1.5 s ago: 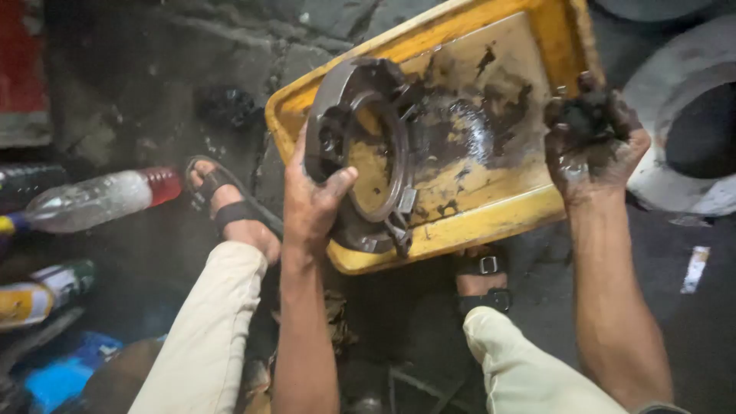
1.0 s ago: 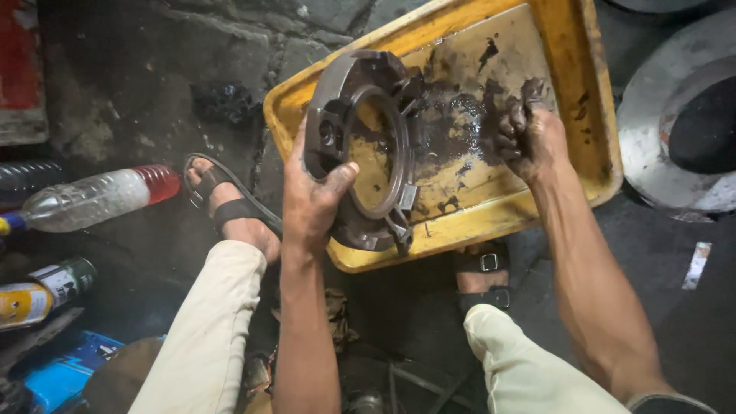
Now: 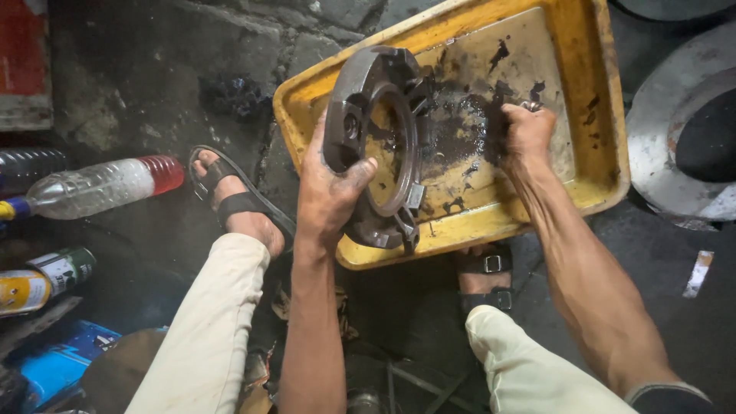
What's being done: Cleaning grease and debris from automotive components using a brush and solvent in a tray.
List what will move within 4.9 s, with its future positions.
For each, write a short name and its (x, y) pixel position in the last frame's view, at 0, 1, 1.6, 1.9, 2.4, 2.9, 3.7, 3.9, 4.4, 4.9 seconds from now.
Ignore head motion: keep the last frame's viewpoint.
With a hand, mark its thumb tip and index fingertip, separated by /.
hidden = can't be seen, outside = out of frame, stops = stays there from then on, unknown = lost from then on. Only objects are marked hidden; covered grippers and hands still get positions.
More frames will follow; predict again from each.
dark metal clutch pressure plate: (377, 147) (378, 148) (378, 148) (378, 147) (372, 149) (376, 151) (384, 146) (385, 144) (389, 150) (443, 117)
greasy black scrubbing rag: (512, 124) (420, 177) (437, 134) (444, 144) (429, 204) (436, 189) (442, 149) (446, 141) (440, 180) (599, 130)
left hand: (373, 166)/(353, 101) (367, 165)/(351, 104) (372, 162)/(352, 103) (365, 161)/(350, 107) (356, 162)/(343, 112) (366, 163)/(351, 115) (377, 161)/(356, 103) (368, 159)/(359, 110) (371, 160)/(358, 114) (484, 118)/(418, 81)
right hand: (504, 105)/(502, 109) (420, 198)/(399, 175) (440, 148)/(432, 119) (429, 153)/(431, 138) (429, 214)/(417, 204) (433, 196)/(425, 182) (435, 164)/(441, 149) (433, 150)/(440, 131) (438, 185)/(425, 173) (608, 127)/(619, 105)

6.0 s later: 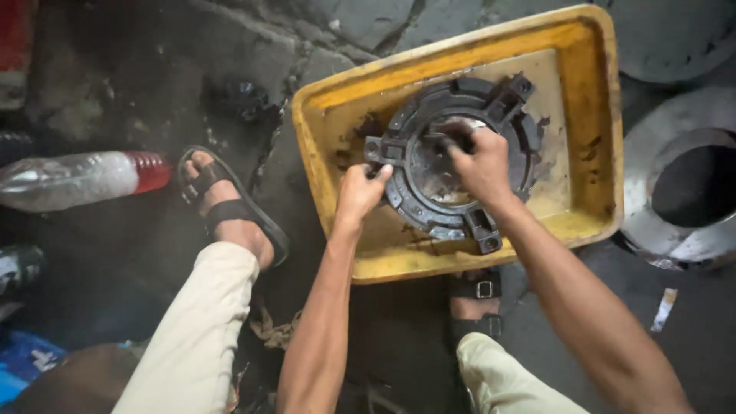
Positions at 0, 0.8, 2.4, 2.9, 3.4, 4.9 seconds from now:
dark metal clutch pressure plate: (455, 159) (455, 155) (487, 146) stops
greasy black scrubbing rag: (453, 139) (424, 149) (599, 163) (615, 166) (608, 179) (551, 176)
clear spray bottle with yellow and blue trigger: (76, 179) (76, 179) hidden (423, 269) (438, 272) (437, 269)
left hand: (389, 169)/(378, 176) (378, 172)/(375, 145) unknown
right hand: (446, 139)/(446, 123) (416, 163)/(409, 147) (599, 161)/(602, 145) (611, 169)/(612, 154) (606, 178)/(613, 166) (552, 179)/(553, 164)

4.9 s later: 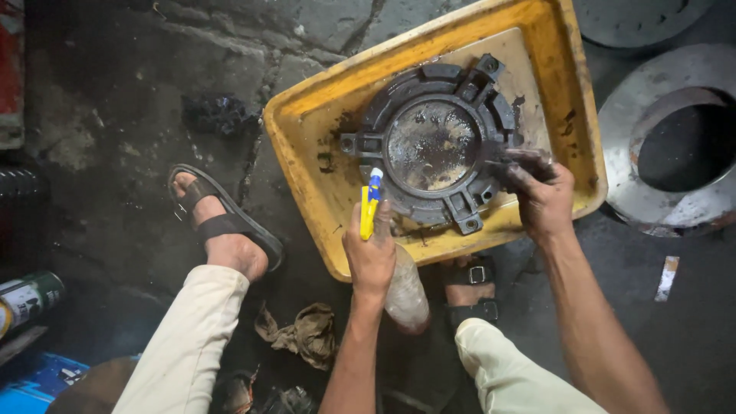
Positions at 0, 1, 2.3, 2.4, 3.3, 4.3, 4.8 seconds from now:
greasy black scrubbing rag: (509, 167) (517, 169) (496, 181) (476, 182) (416, 161) stops
clear spray bottle with yellow and blue trigger: (399, 278) (404, 281) (412, 275) (412, 273) (431, 282) (430, 313) (421, 333)
left hand: (391, 203)/(382, 208) (393, 201)/(385, 211) (435, 174)/(420, 175) (433, 171)/(418, 181) (438, 250)/(418, 182) (453, 325)/(438, 266) (447, 343)/(430, 292)
right hand: (513, 169)/(513, 153) (513, 168)/(516, 151) (495, 176)/(492, 163) (468, 182)/(462, 170) (447, 182)/(457, 161) (491, 202)/(490, 204) (472, 226)/(467, 223)

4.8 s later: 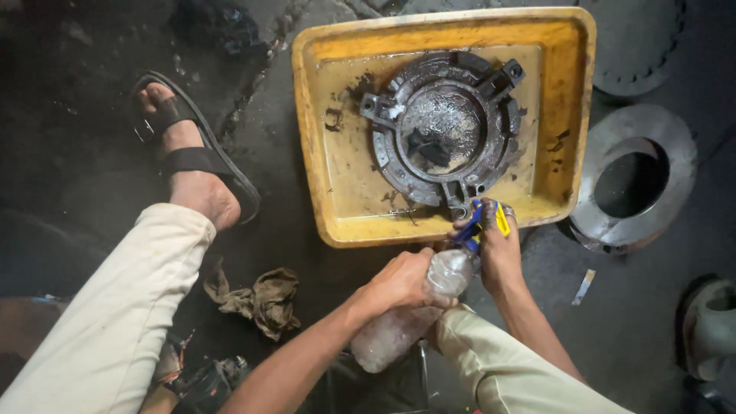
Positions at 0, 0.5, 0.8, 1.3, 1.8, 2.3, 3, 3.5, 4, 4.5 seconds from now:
clear spray bottle with yellow and blue trigger: (420, 299) (419, 303) (419, 302) (410, 308) (407, 302) (403, 290) (397, 259) (390, 251) (397, 249) (331, 187)
left hand: (453, 306)/(426, 263) (449, 309)/(424, 268) (447, 308)/(418, 270) (441, 312)/(409, 278) (435, 307)/(411, 273) (432, 295)/(399, 265) (432, 268)/(398, 235) (428, 261)/(405, 222) (430, 258)/(406, 213) (373, 236)/(340, 174)
right hand: (491, 204)/(479, 203) (480, 204)/(472, 208) (471, 203)/(465, 203) (457, 201)/(449, 200) (437, 196)/(430, 198) (420, 186)/(417, 189) (414, 150)/(411, 155) (414, 147)/(408, 142) (416, 140)/(412, 141) (435, 136)/(440, 87)

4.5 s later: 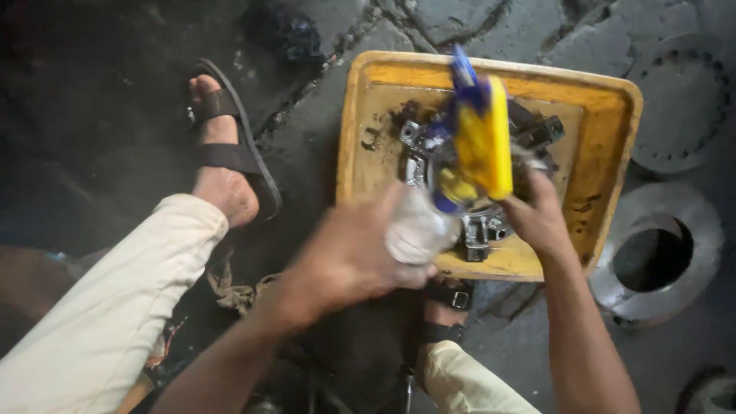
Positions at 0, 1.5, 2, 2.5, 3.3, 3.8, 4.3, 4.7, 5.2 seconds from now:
greasy black scrubbing rag: hidden (444, 152) (427, 149) (417, 142) (421, 113) (444, 127) (439, 117) (461, 124) (502, 130)
clear spray bottle with yellow and blue trigger: (423, 224) (81, 16) outside stops
left hand: (431, 274)/(408, 207) (92, 39)/(7, 24) (383, 138)/(387, 128) (388, 167)/(403, 134) (386, 170)/(402, 134) (384, 171)/(398, 135) (382, 171)/(394, 135) stops
right hand: (486, 189)/(501, 146) (436, 156)/(435, 139) (416, 160)/(422, 152) (421, 149)/(413, 127) (424, 144)/(423, 122) (448, 126)/(448, 103) (447, 125)/(436, 107) (460, 142)/(459, 123) (503, 150)/(498, 134)

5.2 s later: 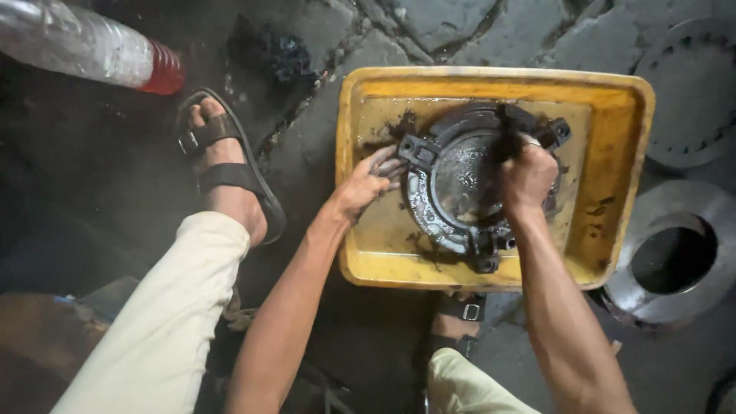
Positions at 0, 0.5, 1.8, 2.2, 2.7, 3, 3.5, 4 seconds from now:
greasy black scrubbing rag: (511, 136) (470, 141) (515, 131) (518, 142) (554, 211) (559, 192) (551, 186) (538, 218)
right hand: (512, 157)/(506, 141) (470, 160)/(468, 148) (521, 134)/(526, 108) (525, 163)/(517, 135) (559, 213)/(553, 197) (568, 198)/(561, 173) (533, 208)/(538, 202) (522, 234)/(523, 220)

